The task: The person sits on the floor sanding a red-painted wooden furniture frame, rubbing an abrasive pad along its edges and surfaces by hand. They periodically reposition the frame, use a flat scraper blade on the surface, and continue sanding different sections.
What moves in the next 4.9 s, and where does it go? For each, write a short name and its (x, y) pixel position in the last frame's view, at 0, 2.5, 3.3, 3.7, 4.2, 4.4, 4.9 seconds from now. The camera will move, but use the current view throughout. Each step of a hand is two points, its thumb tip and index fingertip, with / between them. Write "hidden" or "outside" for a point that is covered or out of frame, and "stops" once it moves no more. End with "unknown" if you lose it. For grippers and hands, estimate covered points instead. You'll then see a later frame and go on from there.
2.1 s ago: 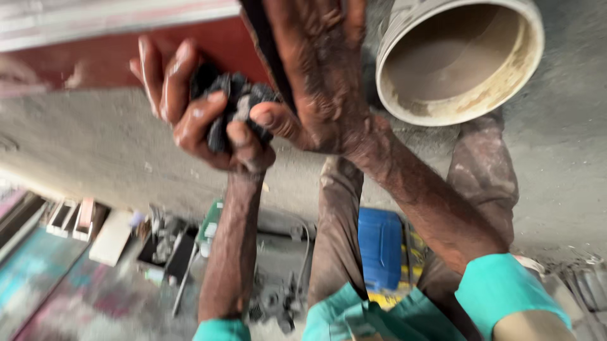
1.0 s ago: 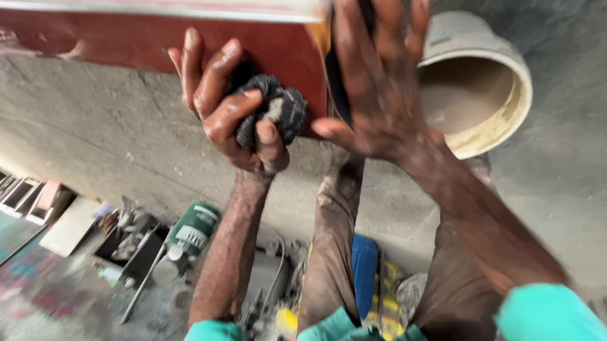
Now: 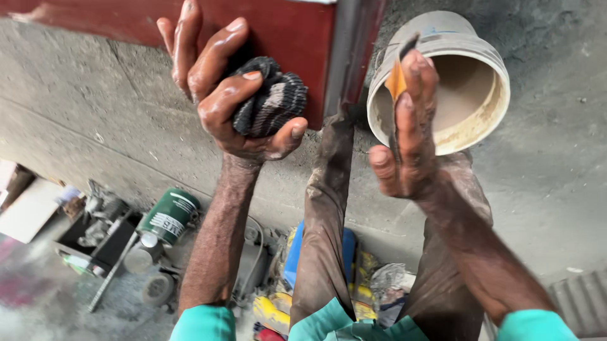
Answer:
dark striped rag: (271, 99) hidden hidden (263, 127) (266, 69) stops
black and orange sandpaper pad: (397, 87) (410, 148) (435, 96) (403, 123) (352, 78) (355, 82) hidden
right hand: (366, 146)/(386, 105) (413, 174)/(416, 143) (433, 108)/(440, 91) (404, 135)/(419, 112) (335, 105)/(335, 87) (353, 100)/(342, 76) (352, 71)/(344, 47)

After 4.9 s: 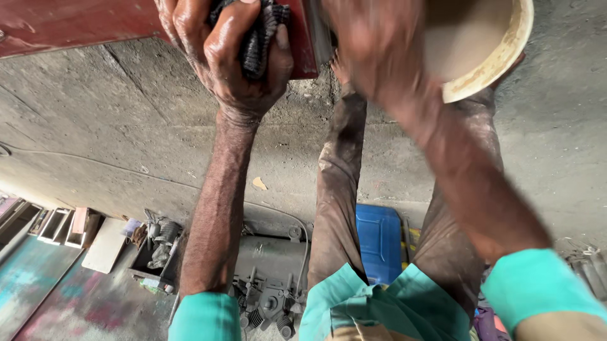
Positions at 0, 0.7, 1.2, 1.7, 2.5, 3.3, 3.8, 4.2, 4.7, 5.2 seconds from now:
dark striped rag: (258, 36) (257, 46) (255, 48) (254, 40) (241, 32) (239, 37) (246, 34) (241, 36) (253, 43) (275, 72)
black and orange sandpaper pad: hidden hidden hidden (315, 51) (302, 63) (272, 28) (309, 63) (298, 70) (379, 89) (440, 90)
left hand: (281, 28)/(245, 11) (280, 35)/(243, 18) (279, 31)/(242, 16) (275, 36)/(239, 19) (256, 54)/(222, 26) (256, 59)/(219, 31) (262, 63)/(225, 38) (258, 63)/(216, 33) (281, 30)/(258, 2) (310, 50)/(330, 31)
right hand: (347, 25)/outside (335, 52)/(327, 27) (344, 42)/(324, 19) (324, 94)/(339, 44) (284, 94)/(300, 2) (277, 88)/(288, 1) (293, 87)/outside (281, 101)/(296, 23) (391, 127)/(387, 85) (448, 114)/(447, 86)

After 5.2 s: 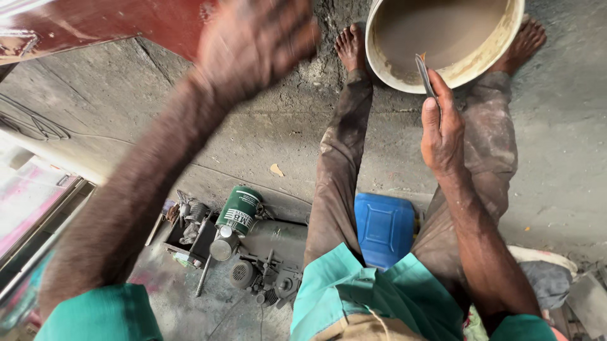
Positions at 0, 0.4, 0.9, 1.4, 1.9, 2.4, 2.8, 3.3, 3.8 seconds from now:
dark striped rag: (249, 62) (268, 74) (311, 102) (350, 127) (378, 150) (374, 149) (354, 166) (358, 165) (360, 163)
black and orange sandpaper pad: (425, 77) (446, 86) (454, 79) (456, 70) (461, 69) (454, 65) (315, 30) (316, 37) (320, 31)
left hand: (287, 40)/(303, 22) (309, 116)/(316, 107) unknown
right hand: (430, 101)/(434, 73) (454, 106)/(455, 81) (467, 92)/(464, 72) (464, 83)/(465, 62) (467, 79)/(470, 55) (454, 80)/(465, 44) (325, 65)/(314, 38) (332, 60)/(317, 22) (324, 65)/(324, 24)

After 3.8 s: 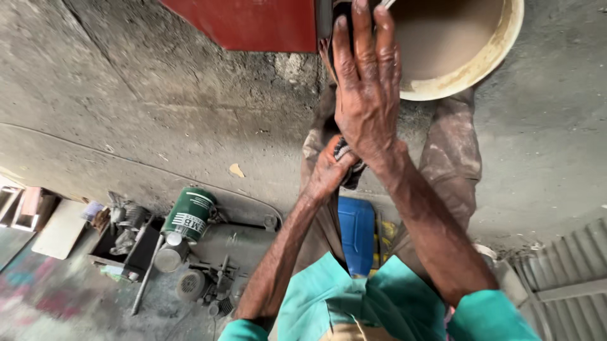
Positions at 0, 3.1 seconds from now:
black and orange sandpaper pad: (337, 24) (430, 111)
left hand: (359, 151)/(356, 145) (305, 9)/outside
right hand: (332, 62)/(345, 16) (440, 129)/(437, 104)

